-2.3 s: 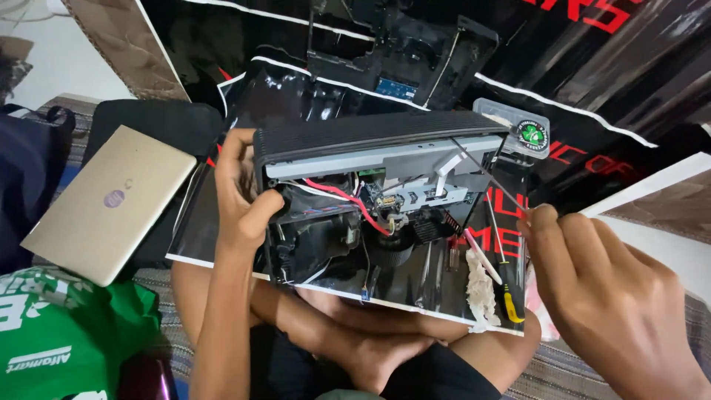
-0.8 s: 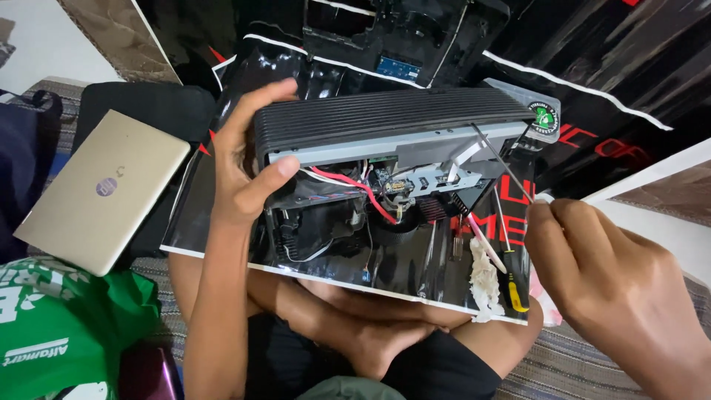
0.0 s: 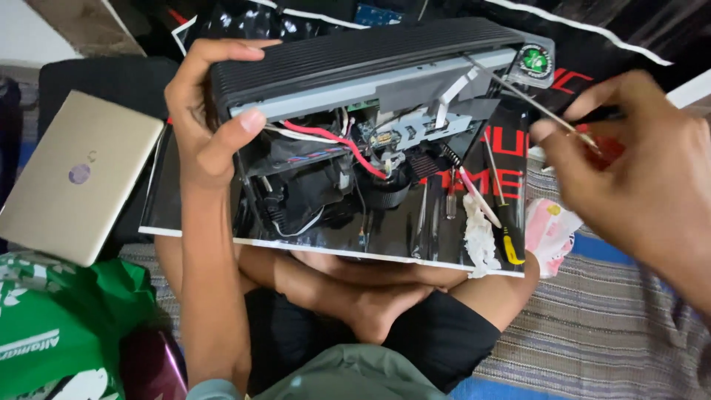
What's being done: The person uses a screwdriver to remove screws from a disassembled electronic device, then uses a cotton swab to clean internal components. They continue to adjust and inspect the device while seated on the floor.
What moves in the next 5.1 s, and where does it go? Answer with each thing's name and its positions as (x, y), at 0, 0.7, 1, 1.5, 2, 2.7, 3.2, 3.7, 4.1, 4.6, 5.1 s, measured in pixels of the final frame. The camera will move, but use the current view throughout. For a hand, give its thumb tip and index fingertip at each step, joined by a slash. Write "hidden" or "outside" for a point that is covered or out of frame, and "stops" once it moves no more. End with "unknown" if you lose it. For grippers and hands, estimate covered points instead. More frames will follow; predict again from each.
opened black electronic device: (355, 124) (336, 118) (305, 119) (310, 121) (314, 123) (314, 121) (317, 124) (315, 121) (318, 127) (316, 123) (323, 119)
long red-handled screwdriver: (558, 120) (584, 165) (512, 147) (482, 118) (483, 113) (492, 124) (486, 137) (494, 107) (510, 125) (494, 107) (501, 100)
left hand: (258, 111)/(259, 58) (221, 118)/(221, 61) (180, 103)/(180, 49) (184, 108)/(186, 53) (186, 109)/(188, 52) (196, 119)/(194, 61) (199, 127)/(194, 67) (210, 129)/(200, 71) (215, 142)/(206, 84) (215, 144)/(204, 84) (217, 134)/(207, 76)
right hand: (543, 126)/(579, 116) (609, 207)/(621, 194) (534, 180)/(535, 161) (508, 148)/(504, 131) (506, 141)/(504, 123) (499, 171)/(532, 130) (483, 154)/(542, 188) (516, 101)/(519, 181) (509, 140)/(576, 173) (501, 117)/(526, 169) (512, 96)/(494, 140)

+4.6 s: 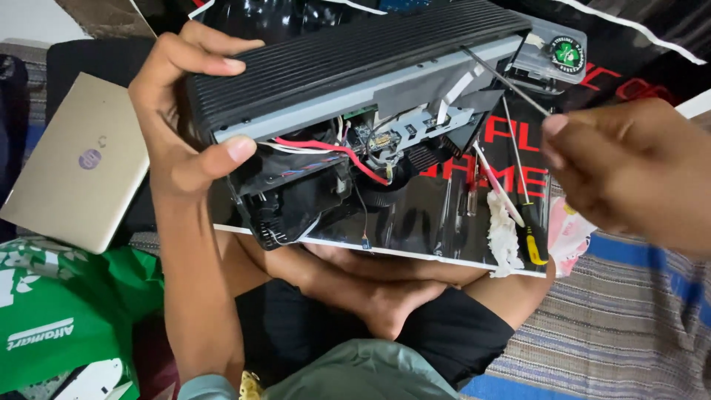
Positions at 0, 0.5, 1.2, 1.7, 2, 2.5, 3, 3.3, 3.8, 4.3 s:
opened black electronic device: (353, 118) (360, 114) (363, 114) (358, 114) (362, 115) (363, 115) (367, 114) (367, 113) (364, 111) (364, 119)
long red-handled screwdriver: (539, 108) (552, 100) (536, 95) (524, 84) (529, 83) (525, 76) (512, 72) (535, 65) (518, 63) (509, 70)
left hand: (246, 137)/(236, 71) (248, 126)/(239, 62) (250, 128)/(235, 66) (246, 126)/(231, 65) (252, 131)/(238, 69) (253, 133)/(237, 72) (257, 133)/(241, 70) (259, 128)/(239, 70) (253, 129)/(235, 67) (257, 139)/(239, 76)
right hand: (546, 119)/(572, 176) (566, 96)/(541, 143) (532, 100)/(529, 135) (541, 108)/(546, 125) (535, 91)/(519, 124) (539, 86)/(526, 80) (562, 85)/(544, 60) (564, 80)/(536, 113) (575, 91)/(549, 55) (574, 87)/(539, 37)

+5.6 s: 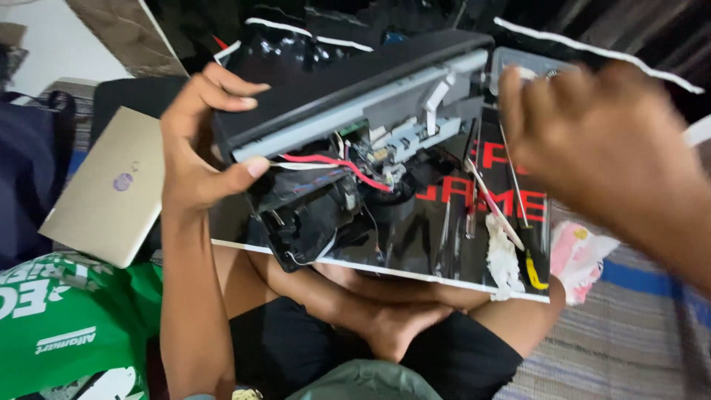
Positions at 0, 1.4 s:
right hand: (543, 105)/(522, 78) (548, 112)/(548, 122)

